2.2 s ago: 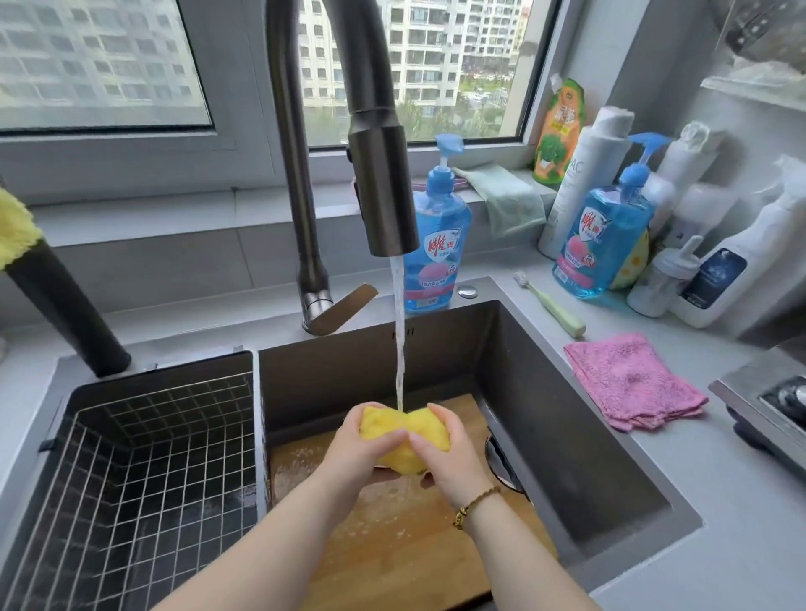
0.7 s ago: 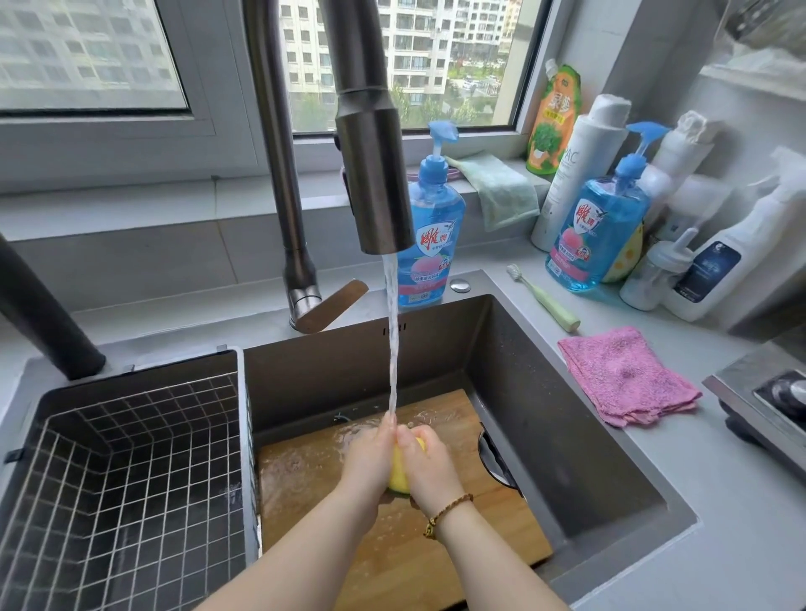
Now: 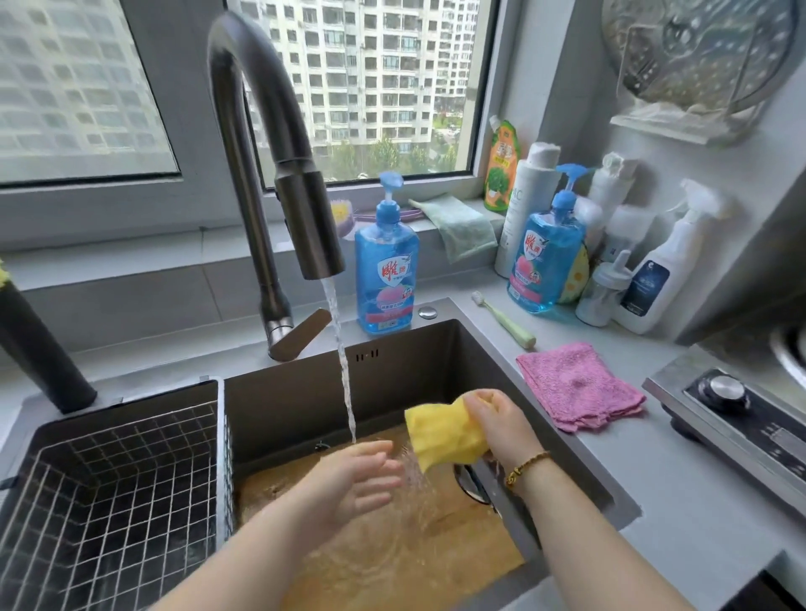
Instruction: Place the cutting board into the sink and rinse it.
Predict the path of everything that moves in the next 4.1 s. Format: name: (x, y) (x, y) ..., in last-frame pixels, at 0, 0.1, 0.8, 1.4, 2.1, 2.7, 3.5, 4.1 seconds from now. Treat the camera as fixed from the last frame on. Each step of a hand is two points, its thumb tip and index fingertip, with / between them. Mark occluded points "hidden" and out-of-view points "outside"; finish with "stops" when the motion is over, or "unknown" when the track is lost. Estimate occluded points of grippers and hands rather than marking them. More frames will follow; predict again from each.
yellow and green sponge: (445, 433) (443, 405) (392, 264) (380, 217) (379, 220) (382, 250) (383, 438) (240, 525)
left hand: (385, 454)/(397, 446) (343, 430)/(360, 425) (381, 258)/(384, 256) (370, 212)/(372, 209) (372, 218)/(375, 212) (362, 248)/(368, 243) (313, 380)/(331, 405) (217, 436)/(250, 478)
right hand: (463, 394)/(458, 396) (462, 368)/(459, 367) (417, 223)/(421, 224) (374, 171)/(367, 173) (373, 171)/(367, 176) (399, 227)/(390, 245) (425, 406)/(415, 423) (227, 467)/(238, 514)

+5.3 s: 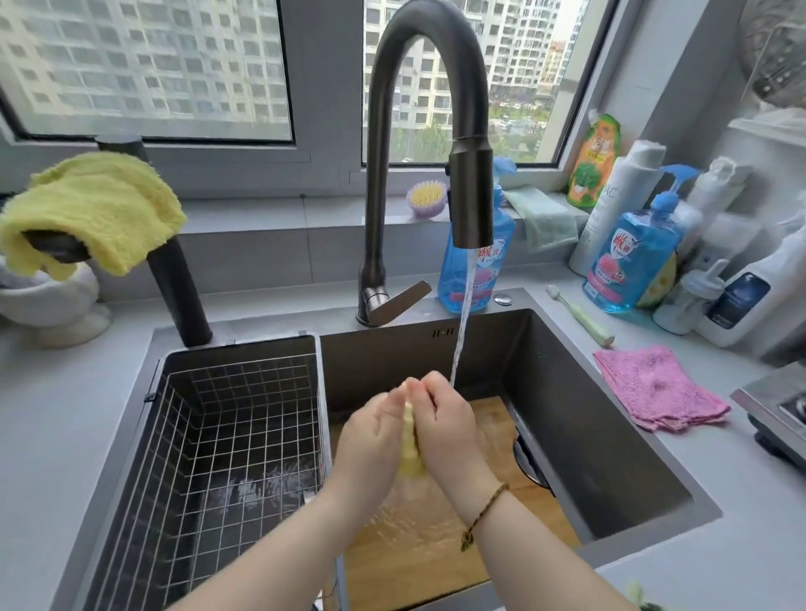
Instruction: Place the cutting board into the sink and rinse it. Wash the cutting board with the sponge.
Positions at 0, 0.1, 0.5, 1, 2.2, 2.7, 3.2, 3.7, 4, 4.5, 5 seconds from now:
yellow and green sponge: (409, 441) (394, 439) (375, 425) (413, 438) (647, 458) (650, 456) (646, 465) (645, 470) (647, 473) (574, 435) (378, 461)
wooden cutting board: (435, 510) (435, 510) (435, 510) (435, 510) hidden hidden (389, 481) (389, 444) (369, 423) (301, 431) (318, 458)
left hand: (393, 378)/(419, 408) (377, 366)/(395, 403) (360, 352)/(379, 384) (402, 375)/(421, 408) unknown
right hand: (408, 374)/(412, 409) (398, 402)/(399, 435) (370, 398)/(382, 432) (413, 379)/(419, 413) (672, 449)/(680, 476) (679, 449)/(683, 474) (676, 456)/(680, 480) (673, 458)/(670, 479) (675, 457)/(669, 478) (620, 411)/(605, 439) (397, 466)/(394, 473)

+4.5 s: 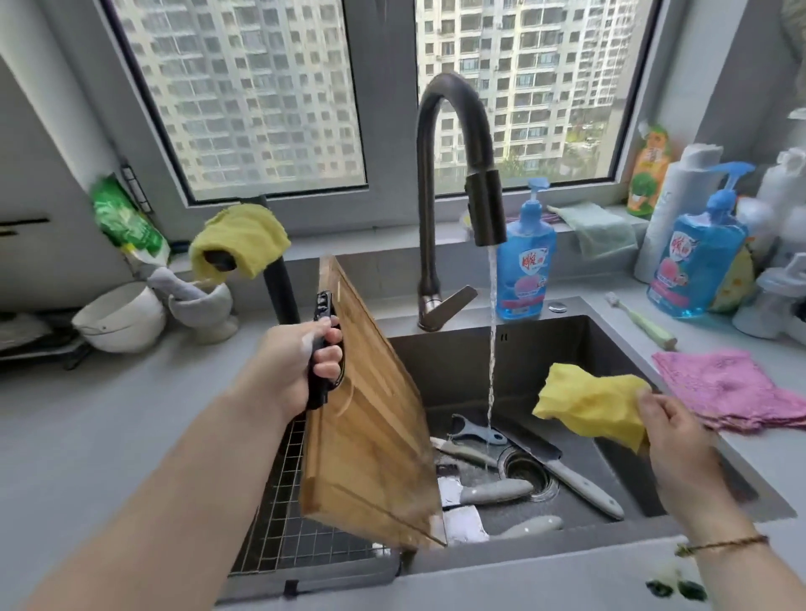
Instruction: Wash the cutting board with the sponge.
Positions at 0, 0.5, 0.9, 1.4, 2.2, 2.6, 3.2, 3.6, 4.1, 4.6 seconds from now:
yellow and green sponge: (593, 404) (419, 412) (354, 428) (337, 396) (271, 358) (279, 378) (318, 389) (284, 429) (257, 468) (386, 407)
wooden cutting board: (371, 422) (329, 444) (315, 437) (324, 425) (312, 418) (322, 416) (330, 419) (329, 418) (344, 423) (343, 425)
left hand: (332, 321)/(342, 322) (251, 373)/(252, 384) (249, 385)/(244, 398) (252, 382)/(252, 399) (238, 390)/(238, 402) (243, 385)/(247, 399) (243, 383)/(249, 397) (242, 388)/(243, 406) (246, 392)/(255, 407) (246, 393)/(255, 407)
right hand: (636, 382)/(622, 406) (434, 418)/(430, 421) (351, 456)/(359, 450) (324, 397)/(338, 377) (271, 354)/(273, 348) (281, 377)/(281, 371) (311, 385)/(319, 379) (272, 428)/(285, 419) (262, 462)/(253, 426) (384, 398)/(391, 390)

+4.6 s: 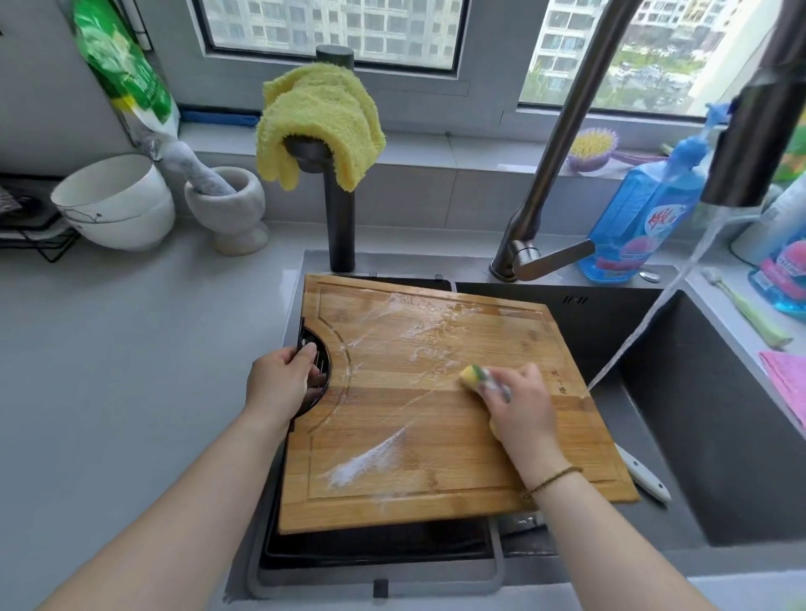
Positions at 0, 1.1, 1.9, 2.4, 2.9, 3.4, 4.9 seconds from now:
yellow and green sponge: (479, 379) (491, 296) (507, 312) (435, 358) (449, 388) (524, 412) (357, 274)
wooden cutting board: (441, 403) (410, 394) (396, 400) (395, 402) (395, 407) (396, 413) (401, 385)
left hand: (310, 340)/(315, 355) (286, 342)/(292, 367) (260, 341)/(269, 370) (260, 345)/(265, 366) (263, 350)/(273, 375) (265, 354)/(273, 383) (277, 331)/(287, 356)
right hand: (481, 370)/(482, 358) (497, 283)/(496, 290) (513, 302)/(515, 306) (442, 344)/(441, 342) (457, 380)/(454, 369) (530, 402)/(525, 396) (355, 265)/(357, 253)

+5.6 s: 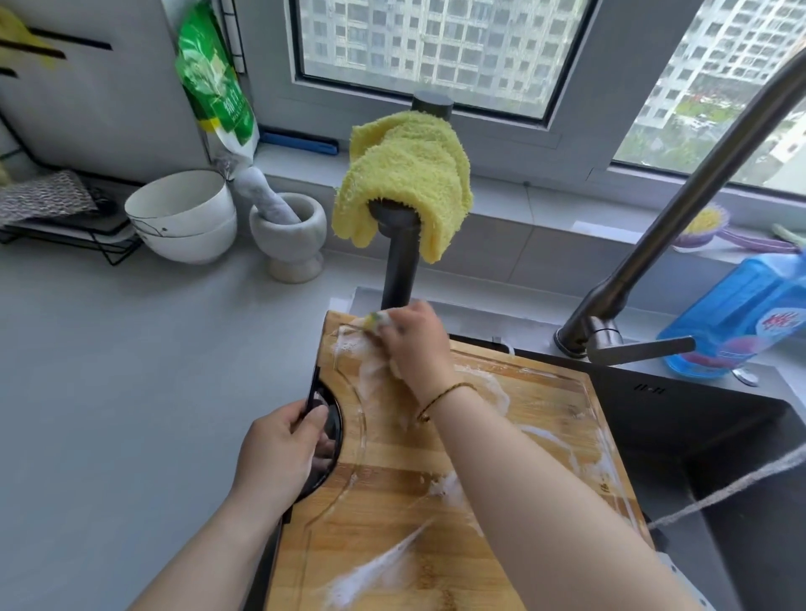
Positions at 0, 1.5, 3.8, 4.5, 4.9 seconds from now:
yellow and green sponge: (377, 324) (699, 430) (625, 552) (444, 444) (380, 368)
wooden cutting board: (453, 485) (400, 480) (411, 534) (441, 505) (442, 501)
left hand: (322, 399)/(337, 416) (134, 383)/(157, 367) (245, 450)/(264, 396) (303, 438)/(301, 386) (310, 431)/(299, 379)
right hand: (381, 311)/(380, 317) (752, 375)/(711, 374) (622, 497)/(600, 493) (436, 437)/(443, 396) (373, 361)/(378, 353)

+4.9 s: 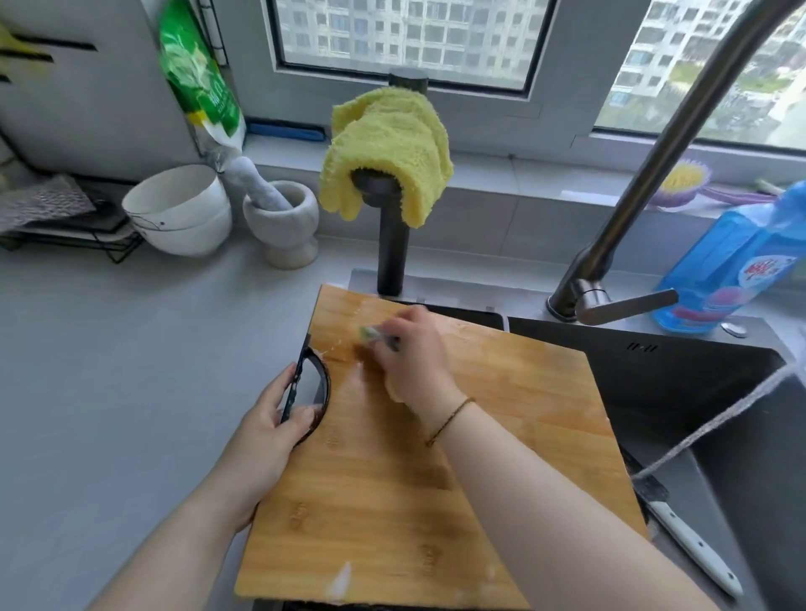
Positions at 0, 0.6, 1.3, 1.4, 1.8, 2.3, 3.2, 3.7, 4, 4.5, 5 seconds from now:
yellow and green sponge: (377, 338) (395, 297) (423, 378) (386, 420) (356, 515) (430, 501) (510, 349) (408, 341) (511, 336) (515, 367) (540, 387)
wooden cutting board: (441, 454) (440, 447) (461, 456) (463, 458) (468, 460) (468, 463) (454, 458) (458, 462) (454, 459) (428, 468) (414, 472)
left hand: (314, 397)/(301, 352) (318, 393)/(304, 353) (325, 399)/(313, 360) (323, 399)/(312, 361) (325, 407)/(317, 371) (330, 417)/(314, 378) (328, 422)/(312, 376) (330, 418)/(315, 374) (329, 418)/(312, 376) (297, 435)/(280, 390) (289, 444)/(268, 400)
right hand: (369, 331)/(374, 324) (396, 287)/(401, 307) (421, 372)/(423, 356) (380, 416)/(377, 394) (357, 520)/(352, 502) (432, 499)/(431, 488) (518, 337)/(518, 337) (420, 334)/(420, 331) (517, 328)/(518, 329) (523, 358)/(523, 356) (551, 381)/(548, 378)

